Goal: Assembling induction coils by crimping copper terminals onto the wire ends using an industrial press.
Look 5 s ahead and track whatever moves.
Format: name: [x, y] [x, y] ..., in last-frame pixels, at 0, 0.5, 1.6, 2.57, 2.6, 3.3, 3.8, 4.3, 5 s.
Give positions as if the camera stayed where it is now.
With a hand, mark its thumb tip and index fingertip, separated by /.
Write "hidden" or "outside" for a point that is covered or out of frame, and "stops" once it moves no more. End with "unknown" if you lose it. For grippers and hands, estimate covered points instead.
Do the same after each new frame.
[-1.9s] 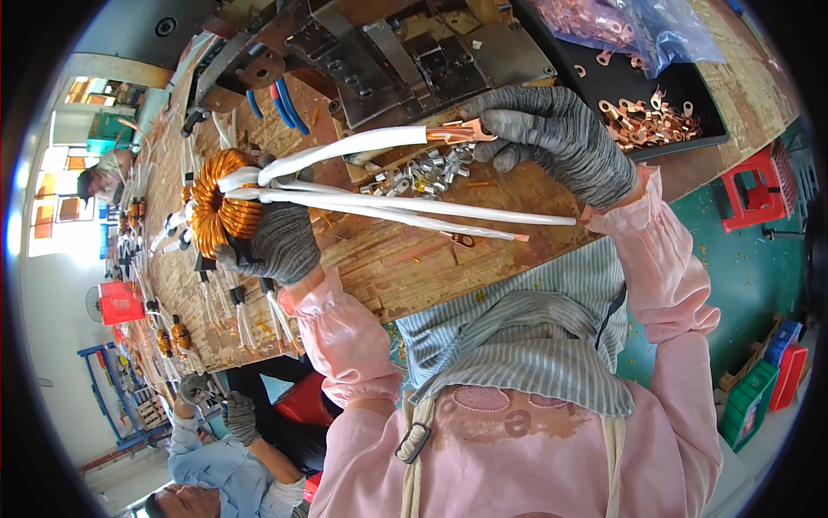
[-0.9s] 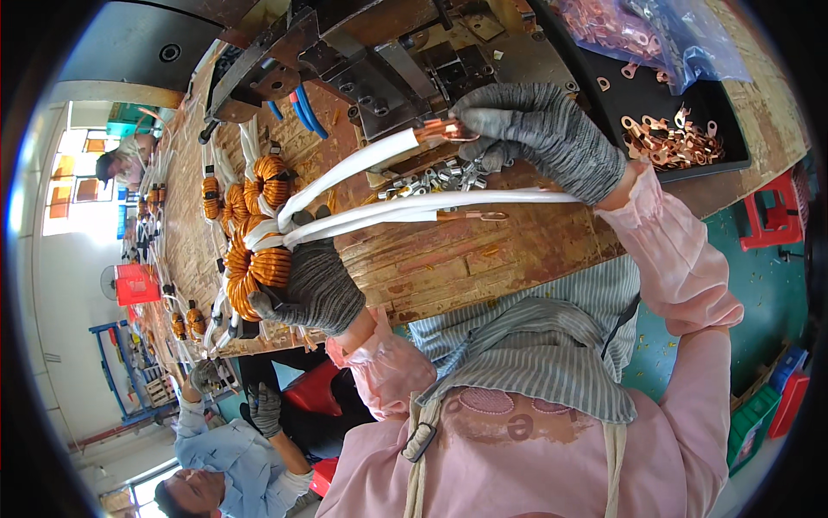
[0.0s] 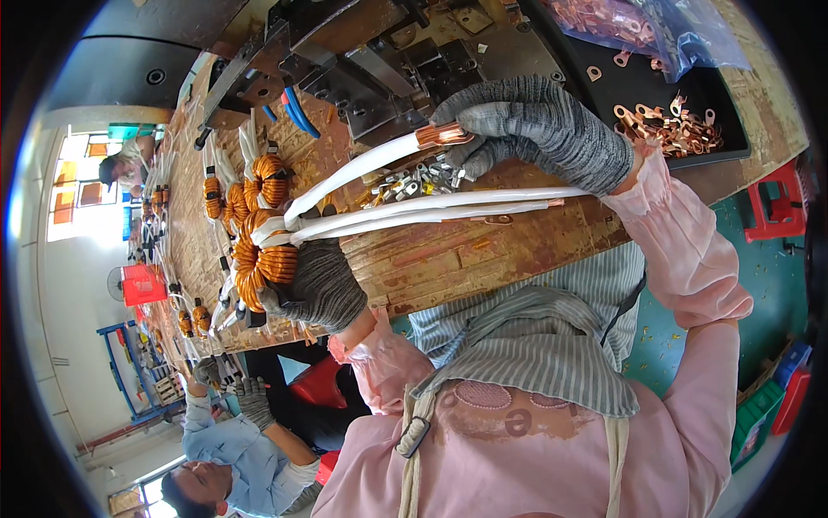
copper toroidal coil with white leads: [265, 259] [326, 270] [337, 267] [336, 271] [337, 270] [277, 265] [275, 247] [275, 243] [267, 251]
copper ring terminal: [453, 133] [457, 182] [473, 177] [491, 195] [492, 193] [442, 110] [429, 83] [425, 76] [413, 83]
left hand: [260, 297]/[266, 229] [341, 301]/[354, 293] [400, 201]/[412, 201] [341, 289]/[328, 268] [339, 289]/[327, 267] [280, 294]/[261, 261] [268, 287]/[249, 247] stops
right hand: [472, 121]/[448, 121] [472, 180]/[464, 175] [495, 176]/[476, 159] [518, 187]/[503, 175] [518, 185]/[502, 172] [466, 98]/[452, 89] [445, 68]/[430, 63] [435, 56]/[433, 49] [479, 5]/[475, 13]

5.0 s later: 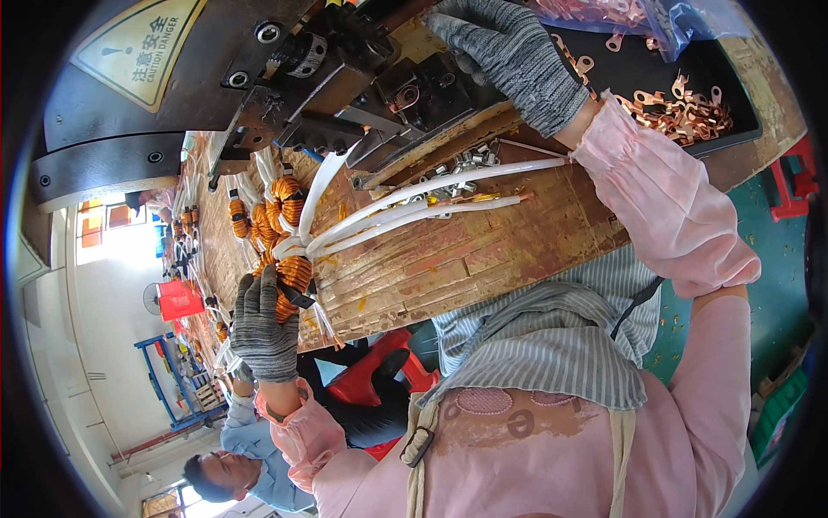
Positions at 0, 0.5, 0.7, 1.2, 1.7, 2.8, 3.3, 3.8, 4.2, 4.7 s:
copper toroidal coil with white leads: [287, 272] [284, 286] [288, 304] [281, 340] [274, 331] [246, 232] [250, 226] [250, 228] [236, 298] outside
copper ring terminal: [405, 98] [467, 150] [483, 177] [521, 267] [509, 230] [403, 99] [415, 89] [422, 81] [442, 204] [469, 452]
left hand: [293, 300]/[268, 268] [302, 323]/[271, 297] [299, 324]/[273, 304] [288, 339]/[261, 326] [291, 327]/[263, 319] [230, 253]/[216, 220] [226, 251]/[215, 218] [231, 259]/[218, 223] [233, 338]/[224, 314] unknown
right hand: [438, 21]/[438, 28] [471, 102]/[455, 91] [452, 204]/[440, 188] [531, 273]/[500, 261] [529, 202]/[495, 194] [411, 79]/[429, 101] [481, 6]/[485, 22] outside/[518, 0] [348, 280]/[325, 202] [352, 421]/[351, 369]

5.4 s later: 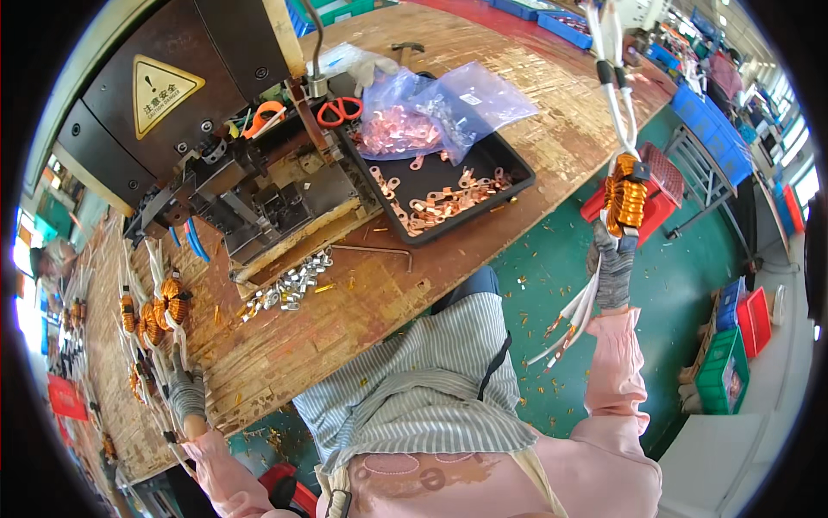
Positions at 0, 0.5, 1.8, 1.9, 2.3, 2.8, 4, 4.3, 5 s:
copper toroidal coil with white leads: [626, 194] [568, 86] hidden hidden [569, 90] stops
copper toroidal coil with black-banded white leads: [172, 302] [166, 307] [191, 388] [184, 392] [187, 372] [183, 373] [175, 369] [181, 371] [192, 369]
left hand: [191, 368]/[173, 342] [195, 366]/[176, 350] [222, 453]/[209, 439] [218, 422]/[184, 404] [186, 340]/[184, 328] [176, 370]/[179, 337] [254, 348]/[245, 320] [256, 351]/[250, 320] [251, 351]/[254, 326]
right hand: [601, 223]/[603, 220] [562, 59]/[562, 50] [246, 437]/[256, 440] [242, 428]/[257, 429] [297, 400]/[292, 423] [312, 337]/[313, 316] [387, 258]/[379, 284] [298, 341]/[294, 318] [297, 359]/[310, 358]

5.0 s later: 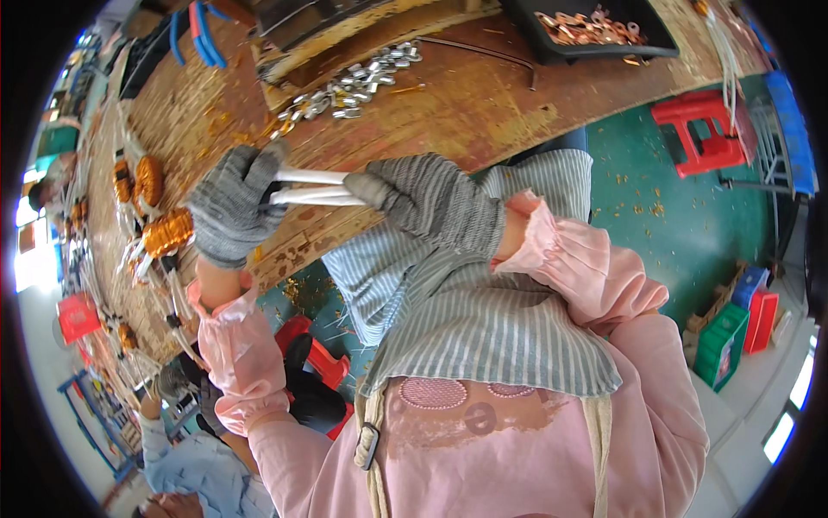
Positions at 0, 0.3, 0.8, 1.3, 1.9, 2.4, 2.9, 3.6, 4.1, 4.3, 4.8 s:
copper toroidal coil with black-banded white leads: [169, 232] [156, 218] [141, 194] [155, 199] [136, 207] [139, 182] [141, 181] [141, 185] [132, 185] [123, 206] [141, 167]
silver cable lug: hidden hidden hidden hidden hidden hidden [353, 68] [354, 63] [333, 69] [330, 66] outside
left hand: [275, 187]/[282, 147] [253, 159]/[239, 125] [248, 170]/[253, 129] [275, 178]/[280, 139] [252, 140]/[260, 117] [307, 83]/[327, 61] [304, 80]/[321, 63] [322, 84]/[338, 59] [291, 100]/[304, 48] [236, 145]/[247, 105] [244, 93]/[254, 66]
right hand: [353, 191]/[368, 190] [313, 165]/[342, 158] [319, 157]/[332, 152] [363, 139]/[386, 171] [396, 92]/[391, 75] [414, 85]/[409, 79] [379, 62]/[368, 68] [385, 58]/[366, 61] [360, 60]/[350, 57] [354, 53]/[345, 55] outside/[382, 9]

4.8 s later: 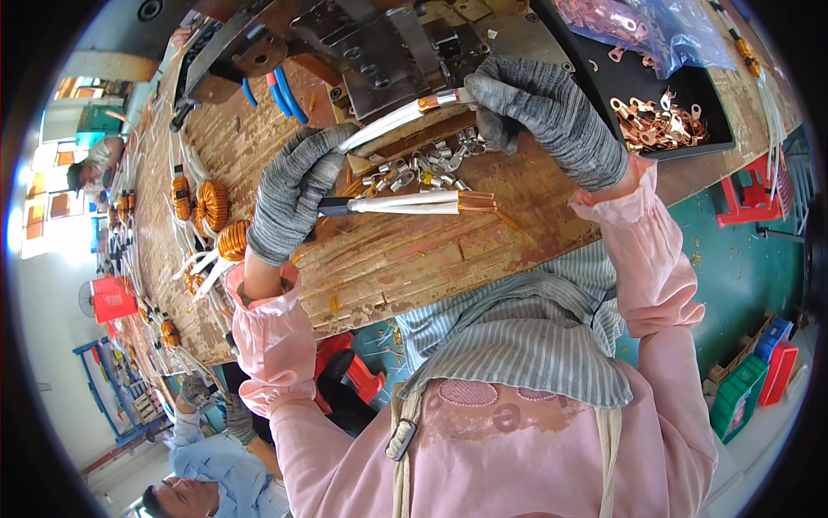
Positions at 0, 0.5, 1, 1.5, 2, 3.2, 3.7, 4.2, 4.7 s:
copper toroidal coil with black-banded white leads: [235, 241] [242, 231] [253, 220] [244, 226] [242, 228] [253, 232] [259, 233] stops
silver cable lug: [450, 97] [431, 77] [426, 72] [410, 84] [414, 77] [469, 106] stops
left hand: [336, 164]/[345, 135] [322, 156]/[329, 126] [308, 143]/[312, 115] [309, 144]/[314, 115] [309, 144]/[310, 111] [422, 224]/[433, 188] [444, 197]/[460, 167] [442, 186]/[450, 164] [449, 181]/[455, 161]
right hand: [480, 86]/[487, 115] [456, 60]/[450, 80] [441, 48]/[447, 73] [450, 45]/[451, 62] [580, 54]/[553, 56] [510, 179]/[495, 155] [509, 141]/[508, 120] [510, 178]/[484, 166] [505, 177]/[477, 163]

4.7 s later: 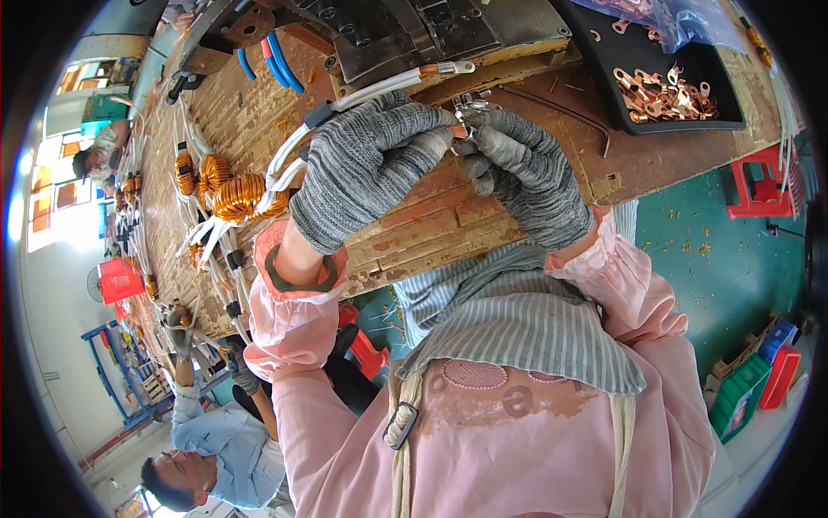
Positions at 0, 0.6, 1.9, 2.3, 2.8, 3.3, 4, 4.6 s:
copper toroidal coil with black-banded white leads: [247, 198] [247, 199] [232, 193] [236, 185] [242, 179] [246, 172] [242, 178] [238, 191]
silver cable lug: [455, 67] [456, 68] [476, 148] [470, 132] [473, 116] [462, 121] [462, 122] [475, 112]
silver cable lug: [471, 132] [470, 131] [425, 52] [423, 50] [418, 38] [418, 35] [402, 47] [438, 78]
left hand: [437, 142]/[444, 122] [444, 149]/[448, 122] [335, 117]/[337, 90] [340, 112]/[338, 88] [337, 103]/[340, 74] [320, 98]/[318, 74] [321, 101]/[319, 80] [344, 128]/[344, 103]
right hand: [495, 138]/[469, 126] [493, 135]/[472, 124] [462, 39]/[444, 29] [455, 38]/[439, 25] [447, 23]/[441, 17] [438, 10]/[438, 4] outside [599, 8]/[594, 4]

